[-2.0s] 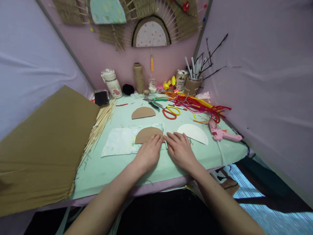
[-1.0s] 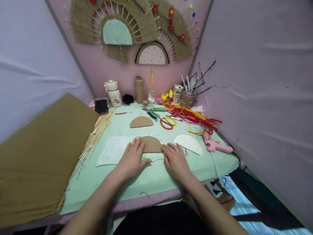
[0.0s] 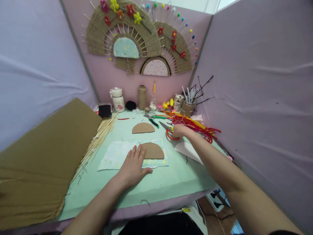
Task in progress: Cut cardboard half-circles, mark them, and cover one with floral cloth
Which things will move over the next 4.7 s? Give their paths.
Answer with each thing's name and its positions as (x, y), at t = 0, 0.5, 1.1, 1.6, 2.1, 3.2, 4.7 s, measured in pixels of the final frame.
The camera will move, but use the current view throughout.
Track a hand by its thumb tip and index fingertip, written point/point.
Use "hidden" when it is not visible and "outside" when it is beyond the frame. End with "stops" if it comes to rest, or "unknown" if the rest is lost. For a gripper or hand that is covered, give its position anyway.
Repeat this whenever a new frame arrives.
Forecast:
red and yellow scissors: (170, 131) (188, 164) (190, 172) (188, 174) (193, 172) (194, 178) hidden
floral cloth: (131, 154) (131, 154) (131, 154) (131, 154) (136, 157) (134, 158) (148, 151)
left hand: (151, 167)/(145, 149) (154, 155)/(151, 141) (167, 152)/(164, 145) (171, 155)/(167, 144) (156, 149)/(166, 151) (157, 148)/(164, 149) (140, 154)/(139, 147)
right hand: (170, 134)/(173, 133) (186, 173)/(189, 175) (186, 181)/(187, 182) (183, 184)/(184, 182) (188, 180)/(189, 180) (189, 184)/(191, 189) unknown

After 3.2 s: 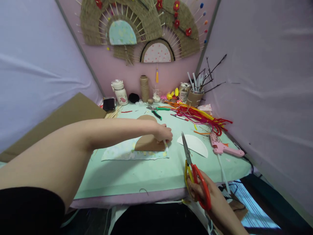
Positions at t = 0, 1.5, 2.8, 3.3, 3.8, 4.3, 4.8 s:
red and yellow scissors: (192, 172) hidden (151, 182) (152, 181) (153, 183) (154, 178) (152, 172)
floral cloth: (135, 149) (150, 143) stops
left hand: (158, 140)/(164, 141) (140, 145)/(140, 139) (138, 141)/(141, 139) stops

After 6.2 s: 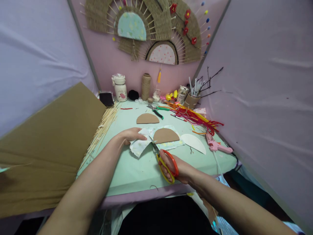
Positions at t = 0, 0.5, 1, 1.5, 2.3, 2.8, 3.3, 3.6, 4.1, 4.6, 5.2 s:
red and yellow scissors: (163, 161) (164, 160) (161, 155) (161, 155) (159, 149) (158, 147) (158, 145) (157, 145) (178, 116) (189, 115) (192, 113)
floral cloth: (153, 138) (153, 137) (153, 137) (152, 140) (152, 139) (151, 139) (152, 138) (151, 138) (163, 142) stops
left hand: (147, 141)/(148, 137) (149, 135)/(147, 137) (146, 136)/(146, 137) (147, 133)/(144, 135) (148, 134)/(146, 135) (149, 134)/(147, 135) (149, 136)/(146, 137) (147, 135)/(145, 137) (121, 118)/(115, 111) unknown
right hand: (159, 148)/(159, 164) (160, 148)/(159, 163) (157, 140)/(156, 157) (155, 145)/(158, 159) (155, 136)/(155, 152) (153, 138)/(154, 151) (153, 132)/(154, 147) (151, 137)/(154, 148) (181, 108)/(173, 118) (191, 109)/(183, 115) (194, 107)/(186, 114)

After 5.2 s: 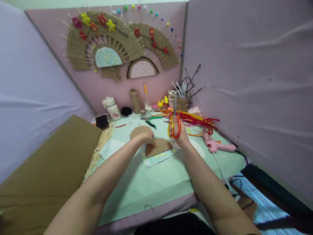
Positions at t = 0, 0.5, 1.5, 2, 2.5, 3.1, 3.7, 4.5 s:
red and yellow scissors: (175, 120) (174, 120) (178, 120) (175, 120) (163, 130) (164, 129) (153, 146) (156, 155)
floral cloth: (159, 155) (159, 155) (159, 155) (152, 152) (143, 149) (143, 149) (115, 151) (111, 157)
brown cardboard half-circle: (158, 147) (158, 147) (141, 128) stops
left hand: (156, 147)/(153, 142) (163, 152)/(161, 140) (156, 141)/(157, 139) unknown
right hand: (174, 114)/(170, 122) (174, 115)/(170, 122) (178, 113)/(173, 121) (175, 114)/(171, 122) (163, 127)/(160, 133) (151, 138)/(157, 133) (169, 146)/(150, 153) (173, 150)/(157, 165)

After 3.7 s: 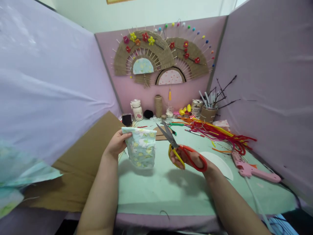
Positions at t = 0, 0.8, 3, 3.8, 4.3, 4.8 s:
red and yellow scissors: (179, 150) (182, 160) (184, 163) (187, 168) (183, 169) (179, 170)
floral cloth: (141, 148) (137, 152) (131, 156) (126, 159) (128, 163) (128, 163)
left hand: (133, 134)/(133, 133) (129, 138)/(129, 136) (135, 141)/(137, 140) (135, 143)/(137, 142) (138, 145)/(139, 144) (139, 144)/(140, 145)
right hand: (198, 154)/(174, 157) (203, 159)/(180, 170) (196, 161)/(196, 175) (194, 178)/(189, 177) unknown

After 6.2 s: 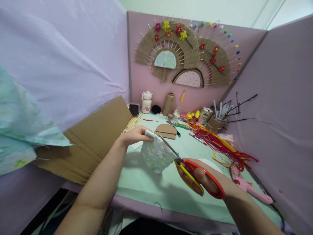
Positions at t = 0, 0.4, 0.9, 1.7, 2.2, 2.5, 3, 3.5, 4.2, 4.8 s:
red and yellow scissors: (188, 168) (190, 169) (189, 171) (188, 165) (187, 168) (188, 169) (180, 165) (190, 154) (188, 142) (194, 145)
floral cloth: (157, 153) (158, 154) (159, 156) (158, 154) (158, 157) (158, 158) (158, 159) (159, 167) (159, 145) (159, 147)
left hand: (154, 141)/(155, 140) (154, 141)/(154, 142) (155, 144)/(153, 144) (157, 144)/(159, 145) (156, 147)/(155, 148) (154, 147)/(154, 148) (160, 153)/(163, 151) (162, 158)/(163, 158) (159, 130)/(160, 130) (162, 134)/(162, 134)
right hand: (195, 168)/(185, 178) (194, 171)/(186, 176) (197, 180)/(184, 182) (188, 164)/(183, 172) (189, 172)/(181, 176) (189, 177)/(185, 180) (185, 164)/(180, 175) (187, 147)/(185, 160) (186, 143)/(189, 142) (173, 130)/(168, 129)

